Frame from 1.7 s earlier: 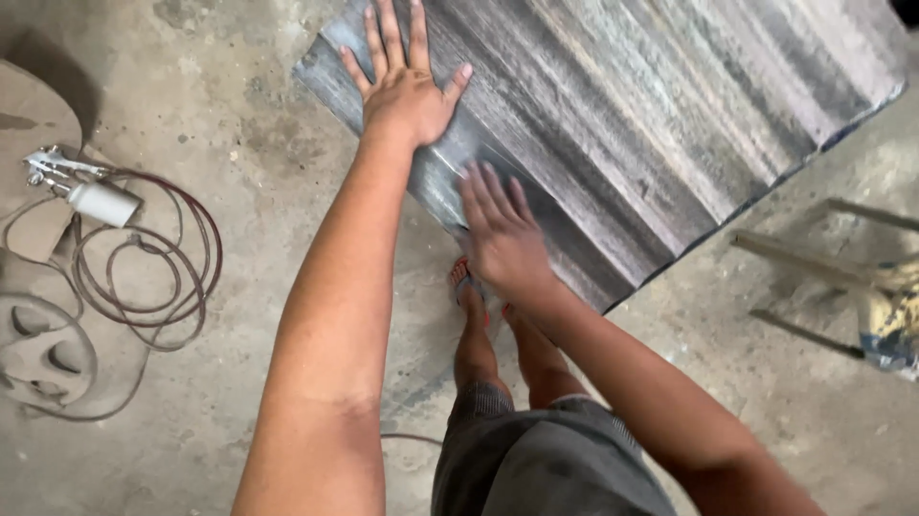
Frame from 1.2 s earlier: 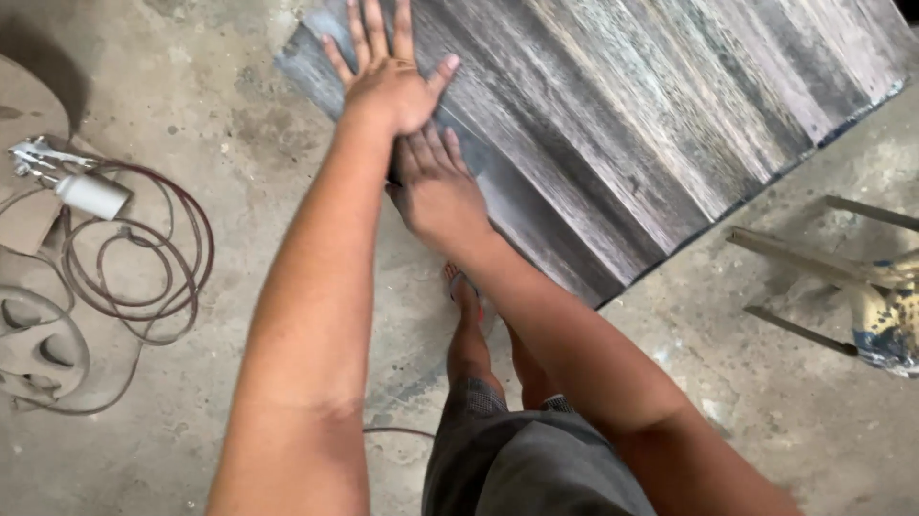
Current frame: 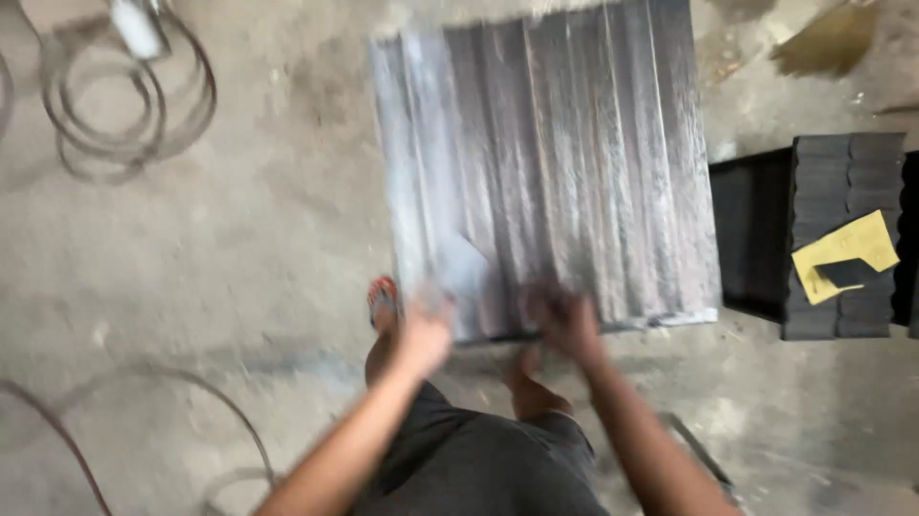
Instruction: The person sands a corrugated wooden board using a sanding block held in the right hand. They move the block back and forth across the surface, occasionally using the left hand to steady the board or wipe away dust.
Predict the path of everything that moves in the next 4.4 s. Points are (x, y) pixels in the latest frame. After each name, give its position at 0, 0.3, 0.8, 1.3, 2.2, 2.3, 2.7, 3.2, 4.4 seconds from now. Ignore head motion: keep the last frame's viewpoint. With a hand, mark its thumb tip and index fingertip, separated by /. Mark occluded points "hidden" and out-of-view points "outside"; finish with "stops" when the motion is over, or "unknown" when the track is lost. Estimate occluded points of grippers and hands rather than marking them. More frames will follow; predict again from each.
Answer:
gray sandpaper pad: (459, 268) (443, 216) (440, 199) (467, 343) (430, 246) (425, 206) (459, 357) (438, 281) (421, 196)
left hand: (459, 277)/(453, 254) (486, 229)/(452, 190) (511, 219)/(451, 173) (498, 356)/(472, 322) (474, 250)/(443, 215) (465, 218)/(434, 183) (488, 368)/(460, 330) (473, 293)/(450, 257) (465, 219)/(441, 174)
right hand: (536, 302)/(534, 306) (529, 171)/(543, 132) stops

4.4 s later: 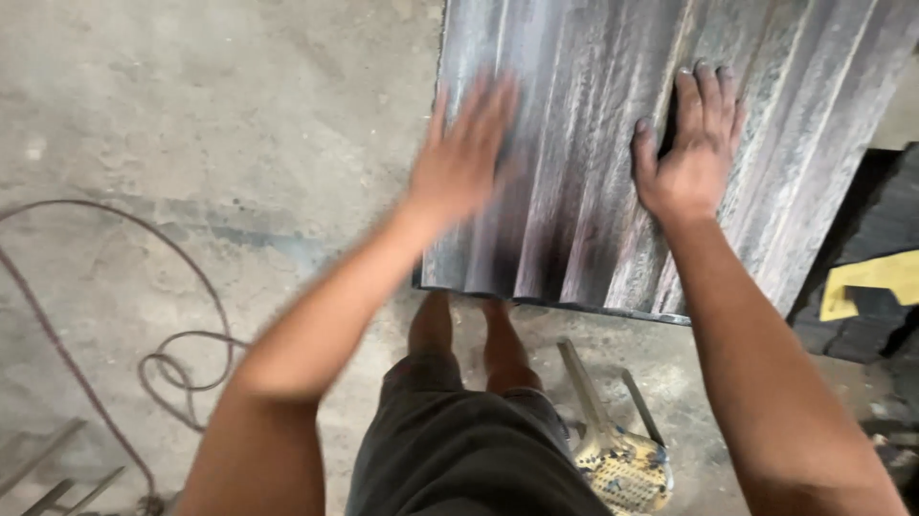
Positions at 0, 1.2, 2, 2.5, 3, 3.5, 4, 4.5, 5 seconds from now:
gray sandpaper pad: (485, 112) hidden (493, 247) (489, 294) (492, 280) (502, 293) (504, 280) (486, 281) (489, 284)

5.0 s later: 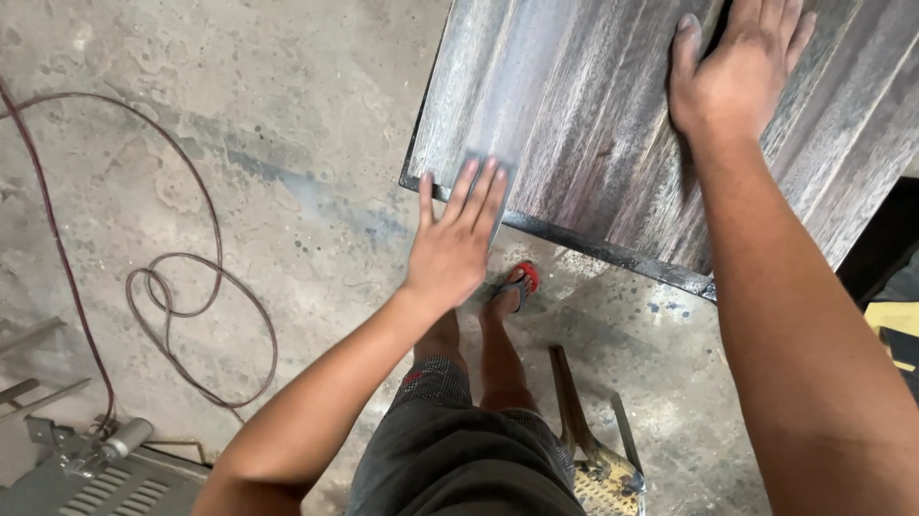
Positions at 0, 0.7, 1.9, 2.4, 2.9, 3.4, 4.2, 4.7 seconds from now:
gray sandpaper pad: (482, 191) (441, 201) (591, 84) (592, 91) (600, 51) (547, 224) (548, 190) outside
left hand: (474, 225)/(510, 165) (453, 243)/(460, 170) (665, 151)/(623, 43) (654, 176)/(632, 40) (665, 147)/(633, 21) (608, 298)/(573, 185) (616, 269)/(580, 149) (720, 74)/outside
right hand: (691, 13)/outside (690, 14)/outside (690, 12)/outside (709, 7)/outside (710, 7)/outside (698, 10)/outside (696, 6)/outside (706, 11)/outside

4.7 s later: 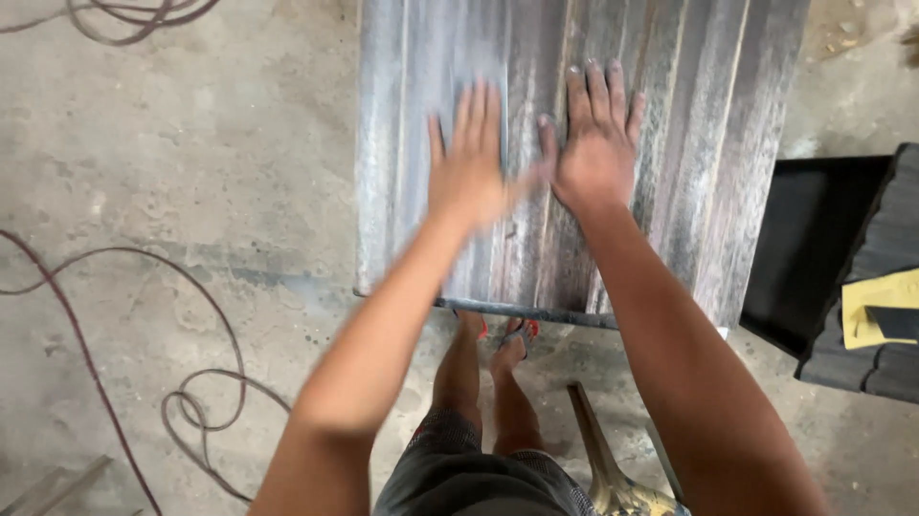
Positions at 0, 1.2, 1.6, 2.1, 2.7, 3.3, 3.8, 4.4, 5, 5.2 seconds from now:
gray sandpaper pad: (481, 115) outside outside outside outside outside (465, 294) (478, 289) outside outside
left hand: (557, 166)/(490, 86) outside (574, 7)/outside outside outside outside (475, 340)/(480, 289) (475, 352)/(464, 296) (423, 379)/(416, 303) (386, 322)/(372, 247)
right hand: (540, 115)/(572, 69) (543, 112)/(572, 71) (544, 113)/(574, 69) (545, 111)/(574, 69) (545, 110)/(573, 68) (544, 108)/(573, 63) (548, 118)/(571, 71) (503, 310)/(473, 257) (479, 27)/outside outside

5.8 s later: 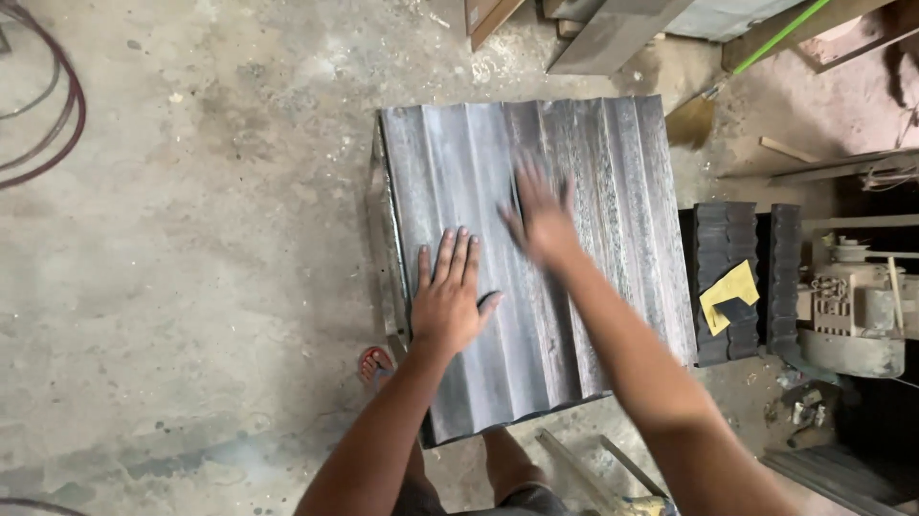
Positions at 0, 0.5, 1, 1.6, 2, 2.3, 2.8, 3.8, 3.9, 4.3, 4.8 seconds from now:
gray sandpaper pad: (534, 186) (528, 160) (523, 120) (539, 186) (538, 179) (542, 117) (533, 184) (545, 260) (556, 334) (555, 307) (554, 276)
left hand: (498, 297)/(476, 241) (505, 285)/(478, 234) stops
right hand: (495, 213)/(515, 168) (499, 184)/(514, 144) (493, 147)/(507, 106) (502, 199)/(516, 158) (505, 195)/(518, 159) (508, 142)/(524, 108) (501, 216)/(521, 167) (511, 289)/(532, 240) (521, 365)/(542, 315) (523, 348)/(541, 301) (520, 311)/(537, 266)

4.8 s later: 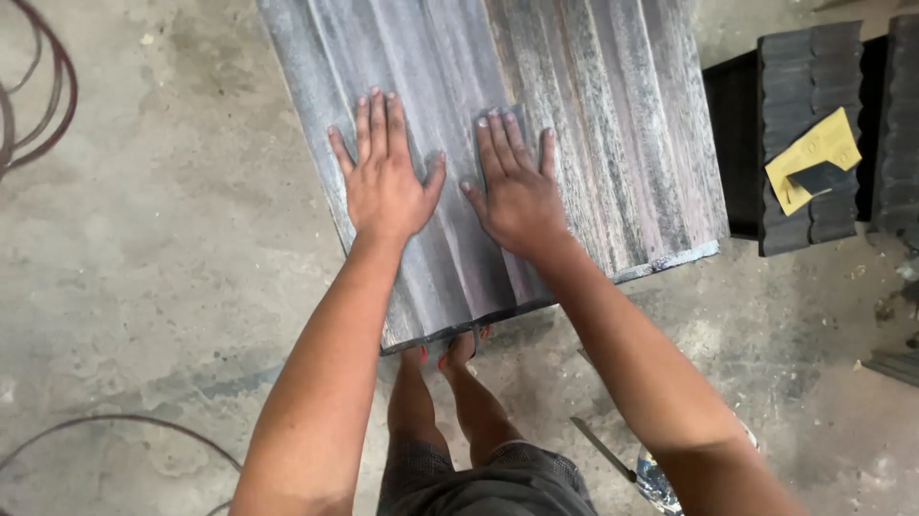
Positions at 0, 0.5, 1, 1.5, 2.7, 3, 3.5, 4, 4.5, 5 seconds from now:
gray sandpaper pad: (501, 142) (491, 163) outside (544, 356) (503, 29) (503, 16) outside outside outside outside
left hand: (438, 153)/(389, 96) (439, 163)/(391, 96) (440, 152)/(387, 93) (452, 160)/(408, 99) (452, 96)/(425, 23) (452, 88)/(426, 22) stops
right hand: (462, 192)/(481, 132) (467, 199)/(476, 142) outside (531, 380)/(514, 329) (476, 69)/(489, 6) (471, 55)/outside outside outside (455, 16)/outside outside

